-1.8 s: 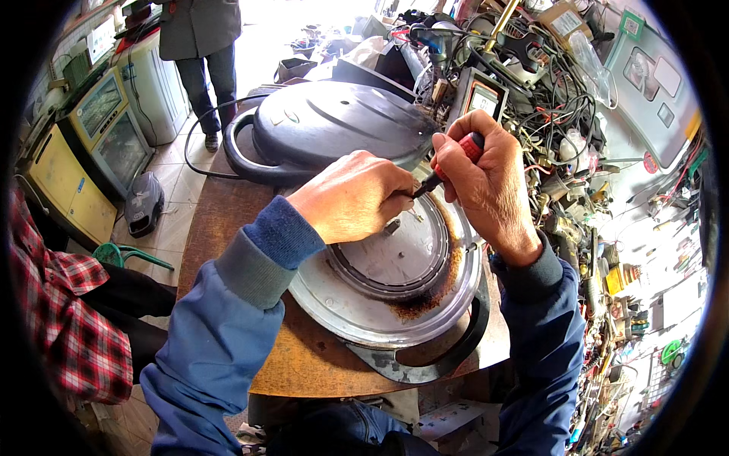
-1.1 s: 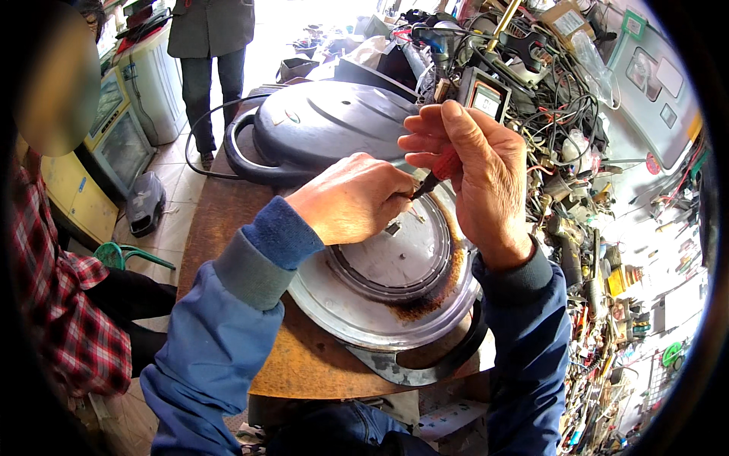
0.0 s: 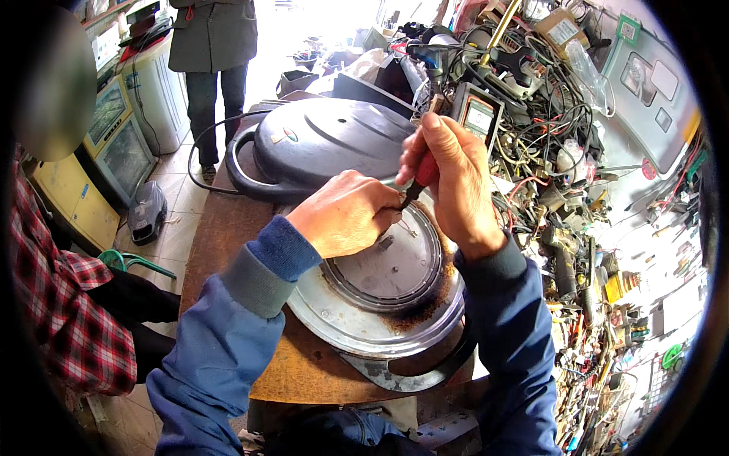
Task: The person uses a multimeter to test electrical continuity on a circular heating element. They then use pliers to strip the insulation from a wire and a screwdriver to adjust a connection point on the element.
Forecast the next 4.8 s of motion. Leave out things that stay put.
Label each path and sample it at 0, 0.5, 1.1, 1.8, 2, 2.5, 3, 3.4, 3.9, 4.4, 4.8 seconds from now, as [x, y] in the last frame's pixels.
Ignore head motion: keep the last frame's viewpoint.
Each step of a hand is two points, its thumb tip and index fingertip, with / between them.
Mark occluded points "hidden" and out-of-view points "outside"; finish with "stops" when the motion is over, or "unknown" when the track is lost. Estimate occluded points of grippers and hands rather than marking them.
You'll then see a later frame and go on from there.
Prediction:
red and black handled screwdriver: [415, 189] [415, 210] [407, 207] [399, 214] [406, 208] [410, 201] [422, 203] [420, 199] [426, 199] [418, 201] [429, 202]
left hand: [395, 217]/[390, 213] [400, 221]/[396, 215] [404, 219]/[389, 217] [401, 221]/[387, 218] [398, 224]/[385, 220] [396, 222]/[382, 221] [376, 177]/[373, 167] [378, 177]/[372, 169] [376, 172]/[369, 163] stops
right hand: [429, 116]/[414, 150] [449, 127]/[462, 174] [433, 113]/[440, 163] [436, 117]/[444, 169] [440, 106]/[428, 159] [395, 168]/[428, 161] [424, 188]/[440, 186] [422, 185]/[447, 180] [432, 183]/[441, 174] [425, 190]/[431, 181] [438, 198]/[433, 177]

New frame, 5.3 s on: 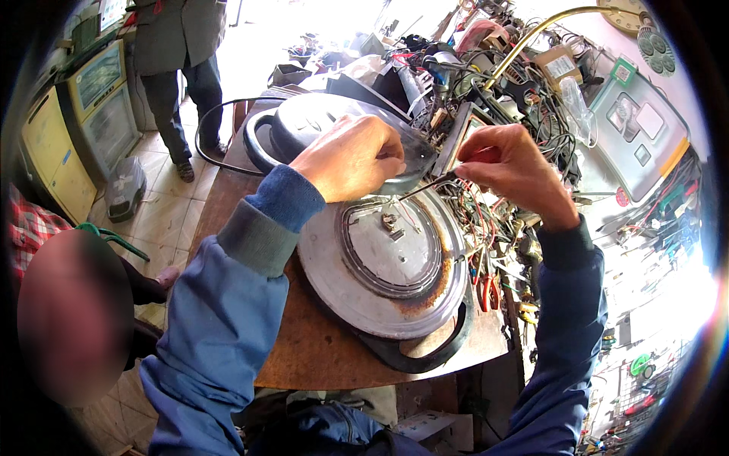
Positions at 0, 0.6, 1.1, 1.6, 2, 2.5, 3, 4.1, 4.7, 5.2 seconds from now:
red and black handled screwdriver: [448, 177] [432, 186] [438, 183] [435, 183] [435, 185] [427, 184] [417, 186] [427, 187] [418, 176] [416, 183]
left hand: [399, 166]/[391, 159] [397, 167]/[392, 160] [398, 167]/[391, 162] [398, 168]/[391, 162] [397, 170]/[392, 165] [413, 198]/[402, 194] [412, 196]/[405, 190] [410, 198]/[401, 190] [402, 198]/[393, 190] [402, 197]/[390, 193]
right hand: [460, 173]/[462, 170] [440, 182]/[442, 178] [437, 167]/[450, 177] [436, 166]/[448, 175] [437, 170]/[446, 175] [464, 110]/[442, 145] [449, 119]/[460, 163] [452, 109]/[457, 152] [429, 97]/[419, 134] [444, 100]/[434, 142]

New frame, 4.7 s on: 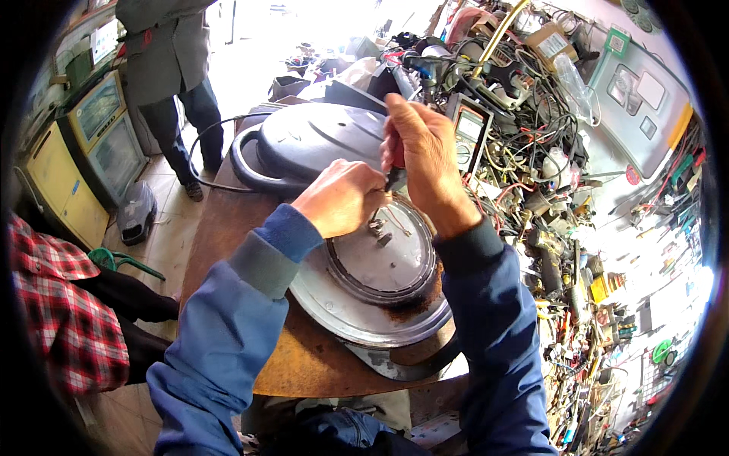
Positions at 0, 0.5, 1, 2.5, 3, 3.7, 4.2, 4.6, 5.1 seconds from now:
red and black handled screwdriver: [393, 177] [392, 185] [397, 181] [408, 185] [444, 190] [462, 215] [459, 217] [457, 222] [453, 219]
small metal thermostat with wires: [375, 226] [375, 226] [375, 226] [375, 226] [370, 225] [372, 224] [370, 214] [379, 207] [374, 210]
left hand: [385, 200]/[376, 194] [386, 200]/[374, 196] [385, 201]/[375, 203] [368, 197]/[372, 195] [360, 207]/[365, 201] [361, 225]/[358, 215] [357, 217]/[357, 210] [368, 210]/[367, 203] [404, 113]/[402, 93]
right hand: [393, 93]/[389, 133] [411, 94]/[406, 139] [383, 154]/[409, 159] [416, 170]/[418, 165] [469, 196]/[467, 183] [472, 228]/[478, 217] [470, 230]/[477, 219] [466, 235]/[473, 219] [462, 233]/[469, 218]

